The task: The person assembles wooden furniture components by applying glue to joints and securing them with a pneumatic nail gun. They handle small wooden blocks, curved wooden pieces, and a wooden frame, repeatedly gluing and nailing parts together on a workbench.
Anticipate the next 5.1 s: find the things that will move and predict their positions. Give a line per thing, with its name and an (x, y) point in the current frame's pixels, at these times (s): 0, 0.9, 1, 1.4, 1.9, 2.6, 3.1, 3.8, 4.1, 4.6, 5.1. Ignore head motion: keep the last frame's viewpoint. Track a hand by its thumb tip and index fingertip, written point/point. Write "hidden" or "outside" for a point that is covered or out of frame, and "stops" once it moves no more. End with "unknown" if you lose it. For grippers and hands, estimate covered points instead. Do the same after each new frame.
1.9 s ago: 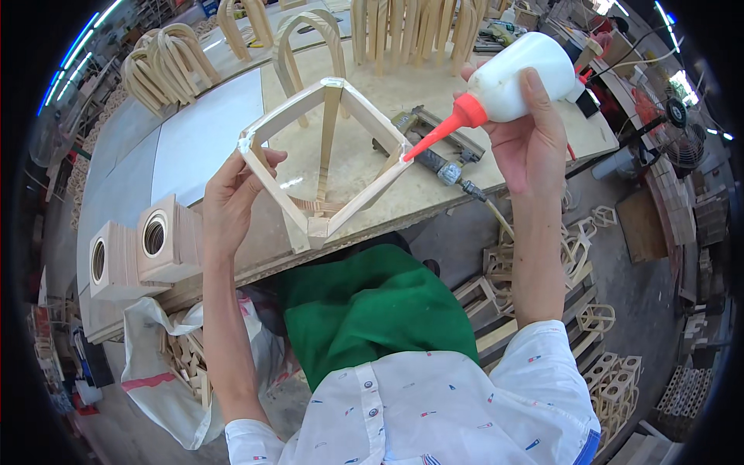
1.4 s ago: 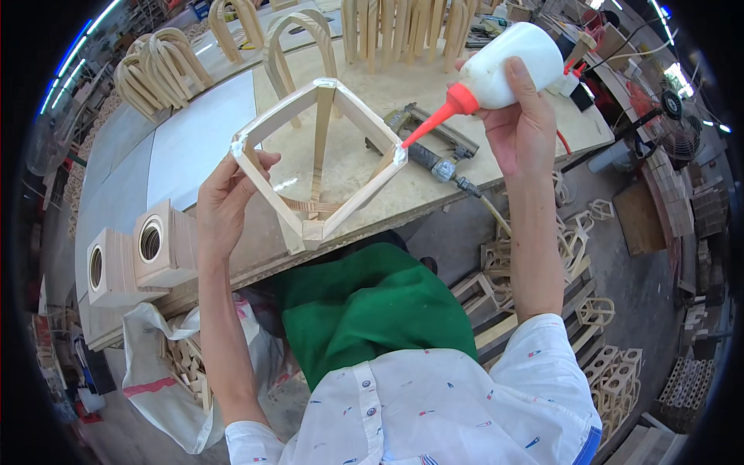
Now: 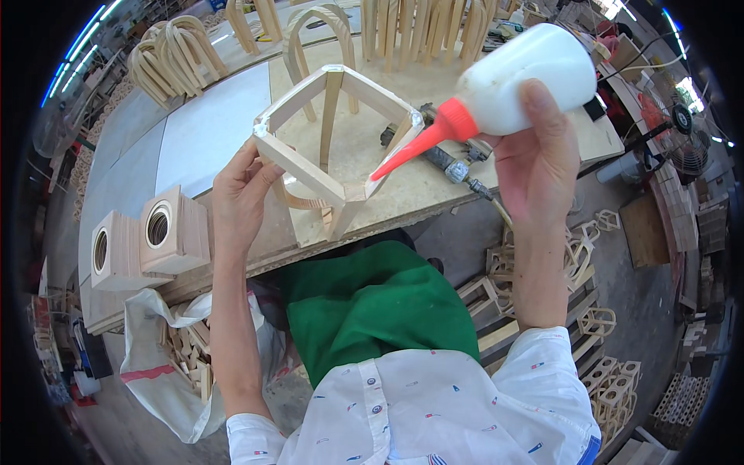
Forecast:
wooden frame with curved legs: (335, 151) (336, 150) (336, 150) (344, 151) (338, 153) (299, 162) (317, 132) (330, 127) (322, 132) (316, 151) (321, 154)
white glue bottle with red nozzle: (517, 86) (509, 89) (515, 82) (451, 57) (537, 65) (490, 123) (496, 128) (507, 137) stops
square wooden plate with round hole: (158, 226) (158, 226) (158, 226) (158, 226) (158, 226) (158, 226) (158, 226) (161, 225) (150, 226) (315, 76) (310, 83)
left hand: (280, 158)/(285, 145) (283, 159)/(288, 143) (283, 159)/(288, 142) (290, 163)/(287, 132) (282, 166)/(287, 148) (253, 186)/(253, 174) (280, 166)/(253, 138) (184, 223)/(174, 218) (157, 222)/(153, 209) (295, 136)/(322, 108) (290, 144)/(315, 105)
right hand: (538, 85)/(512, 60) (526, 84)/(506, 64) (537, 78)/(510, 59) (462, 45)/(440, 37) (555, 61)/(536, 42) (490, 142)/(503, 126) (462, 139)/(465, 105) (384, 149)/(375, 136) (366, 149)/(368, 141) (354, 155)/(360, 143) (355, 156)/(364, 147)

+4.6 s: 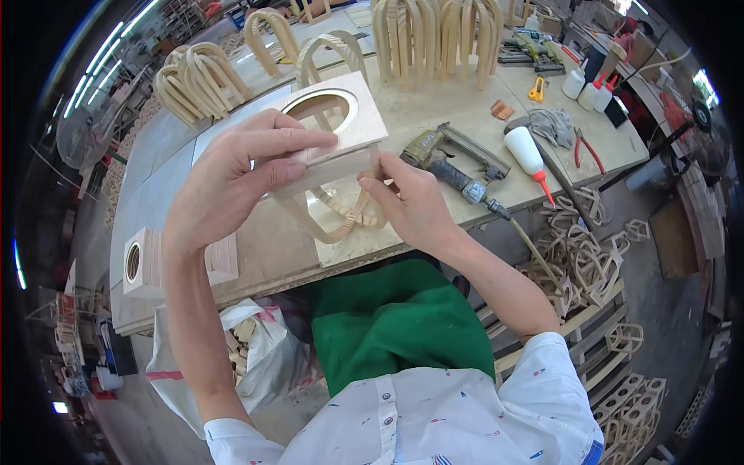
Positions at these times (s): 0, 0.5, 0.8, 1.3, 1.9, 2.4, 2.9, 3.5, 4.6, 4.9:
wooden frame with curved legs: (331, 180) (332, 186) (335, 184) (336, 184) (336, 184) (337, 185) (338, 182) (353, 183) (347, 193) (350, 195)
square wooden plate with round hole: (316, 117) (315, 122) (314, 127) (315, 126) (315, 126) (312, 128) (312, 127) (314, 128) (298, 137) (301, 137)
green pneumatic nail gun: (451, 163) (451, 163) (451, 163) (451, 163) (451, 163) (451, 163) (451, 163) (451, 155) (462, 123) (455, 131)
left hand: (303, 173)/(327, 145) (301, 179)/(322, 141) (331, 178)/(339, 138) (329, 177)/(339, 141) (331, 177)/(340, 142) (330, 175)/(338, 144) (323, 177)/(330, 146) (335, 177)/(341, 149) (342, 168)/(347, 145) (346, 168)/(349, 146)
right hand: (367, 183)/(373, 171) (368, 184)/(376, 175) (356, 189)/(368, 181) (355, 194)/(366, 182) (355, 197)/(367, 185) (357, 196)/(369, 187) (351, 199)/(361, 186) (441, 164)/(451, 141) (433, 97)/(469, 124) (419, 85)/(459, 127)

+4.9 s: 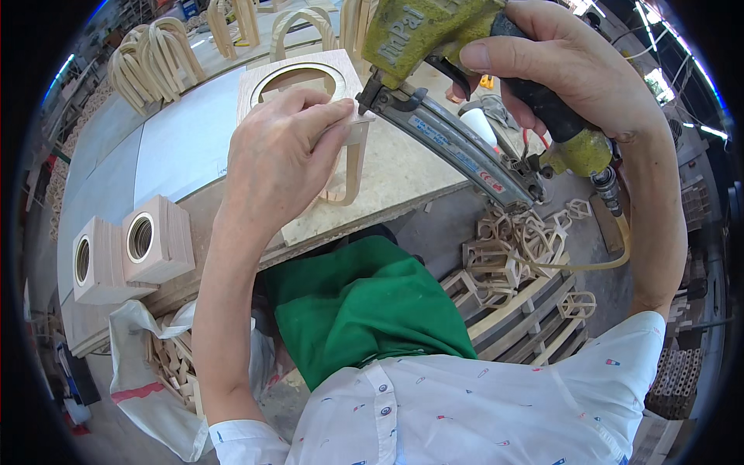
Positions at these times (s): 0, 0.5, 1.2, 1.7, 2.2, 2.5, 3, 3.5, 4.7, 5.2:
wooden frame with curved legs: (339, 153) (337, 154) (311, 151) (307, 154) (305, 153) (306, 154) (313, 154) (308, 155) (318, 147) (331, 149)
square wooden plate with round hole: (299, 90) (309, 84) (297, 89) (296, 90) (296, 88) (295, 87) (290, 85) (282, 91) (324, 87) (333, 83)
green pneumatic nail gun: (477, 84) (488, 77) (471, 59) (455, 55) (454, 58) (420, 56) (398, 62) (388, 67) (438, 60) (494, 66)
left hand: (337, 126)/(342, 104) (321, 132)/(317, 76) (277, 153)/(265, 116) (280, 161)/(271, 125) (280, 151)/(268, 132) (283, 152)/(271, 132) (290, 151)/(283, 126) (287, 153)/(280, 126) (247, 118)/(238, 83) (304, 145)/(305, 76)
right hand: (461, 43)/(477, 82) (466, 48)/(492, 73) (467, 47)/(469, 59) (451, 41)/(460, 56) (449, 46)/(457, 47) (411, 44)/(422, 48) (378, 36)/(412, 62) (368, 40)/(403, 67) (442, 62)/(448, 62) (500, 60)/(504, 61)

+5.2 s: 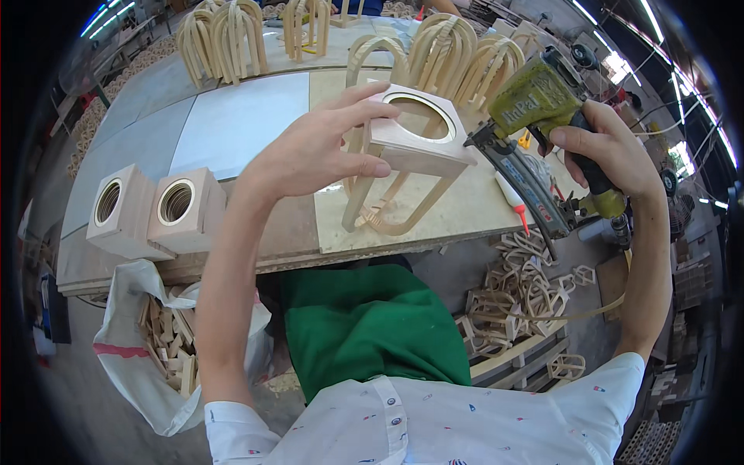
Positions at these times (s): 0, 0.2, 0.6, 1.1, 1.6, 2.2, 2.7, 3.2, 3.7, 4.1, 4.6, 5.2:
wooden frame with curved legs: (401, 174) (400, 175) (401, 176) (396, 176) (392, 178) (402, 180) (397, 164) (402, 168) (405, 170) (404, 171) (413, 159) (373, 164)
square wooden plate with round hole: (416, 117) (416, 119) (414, 122) (405, 119) (408, 124) (426, 125) (401, 110) (407, 114) (410, 117) (409, 117) (425, 111) (371, 122)
green pneumatic nail gun: (549, 137) (547, 142) (544, 138) (500, 120) (476, 121) (489, 123) (545, 125) (514, 112) (494, 118) (494, 122) (544, 163) (448, 163)
left hand: (379, 164)/(392, 103) (378, 165)/(396, 115) (375, 173)/(388, 123) (374, 168)/(383, 122) (376, 176)/(372, 131) (390, 173)/(389, 127) (383, 166)/(352, 109) (389, 174)/(368, 117) (392, 174)/(373, 118) (393, 177)/(373, 119) (427, 174)/(388, 108) (335, 182)/(308, 136)
right hand: (556, 135)/(555, 134) (555, 139)/(555, 138) (555, 141)/(553, 142) (503, 113)/(502, 110) (472, 103)/(480, 116) (488, 109)/(500, 122) (551, 119)/(549, 121) (520, 109)/(510, 104) (499, 111)/(501, 107) (498, 117)/(499, 110) (545, 156)/(547, 158) (435, 167)/(439, 156)

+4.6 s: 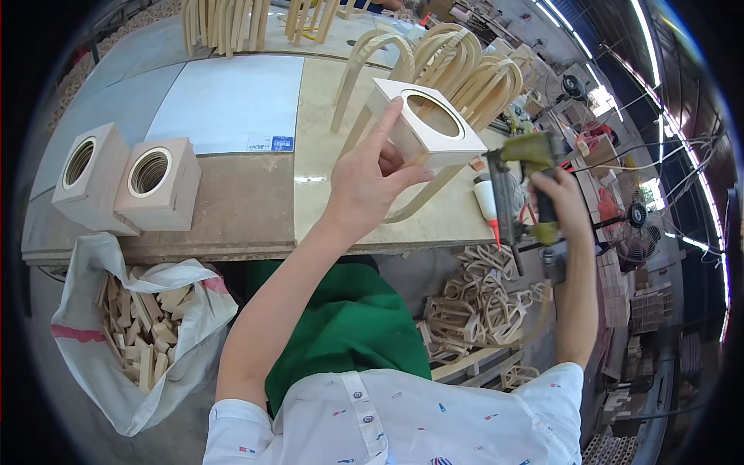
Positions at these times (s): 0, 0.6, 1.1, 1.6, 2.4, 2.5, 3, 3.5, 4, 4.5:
wooden frame with curved legs: (413, 160) (364, 159) (409, 197) (530, 349) (555, 298) (555, 298) hidden hidden hidden hidden
square wooden plate with round hole: (431, 115) (373, 116) (445, 143) (538, 329) hidden hidden hidden hidden hidden hidden
green pneumatic nail gun: (529, 184) (430, 170) (436, 175) (436, 175) (436, 175) (436, 175) (436, 175) (426, 170) (463, 182) (433, 214)
left hand: (422, 178)/(394, 106) (328, 172)/(307, 119) (395, 181)/(396, 140) (415, 328)/(429, 312) (341, 296)/(340, 290) (341, 297)/(338, 293) (349, 299)/(349, 288) (308, 291)/(309, 278) (376, 251)/(368, 212) (408, 242)/(395, 203)
right hand: (533, 178)/(533, 179) (416, 172)/(421, 161) (399, 296)/(416, 269) (484, 366)/(482, 365) (477, 339)/(470, 337) (433, 346)/(425, 350) (452, 306)/(447, 304) (420, 190)/(424, 178) (471, 176)/(469, 185) (441, 218)/(432, 227)

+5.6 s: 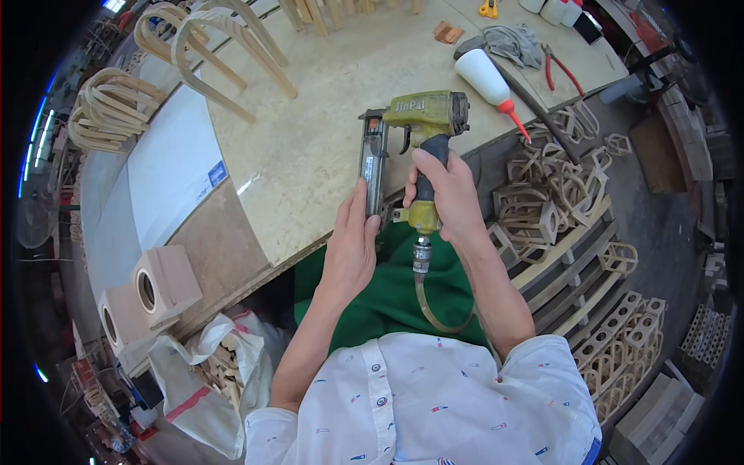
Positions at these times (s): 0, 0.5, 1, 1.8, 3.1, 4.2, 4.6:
green pneumatic nail gun: (413, 145) (423, 140) (411, 127) (418, 120) (415, 120) (414, 129) (415, 130)
copper-colored nail strip: hidden hidden hidden (437, 34) hidden (330, 157) (331, 148)
left hand: (368, 219)/(357, 182) (371, 244)/(365, 206) (416, 47)/(413, 39) (429, 44)/(425, 36) (412, 37)/(410, 34) (315, 166)/(304, 171) (315, 162)/(310, 154)
right hand: (418, 150)/(417, 163) (439, 134)/(438, 147) (421, 127)/(419, 139) (417, 131)/(416, 140) (417, 130)/(417, 139) (432, 116)/(431, 123) (431, 117)/(431, 124)

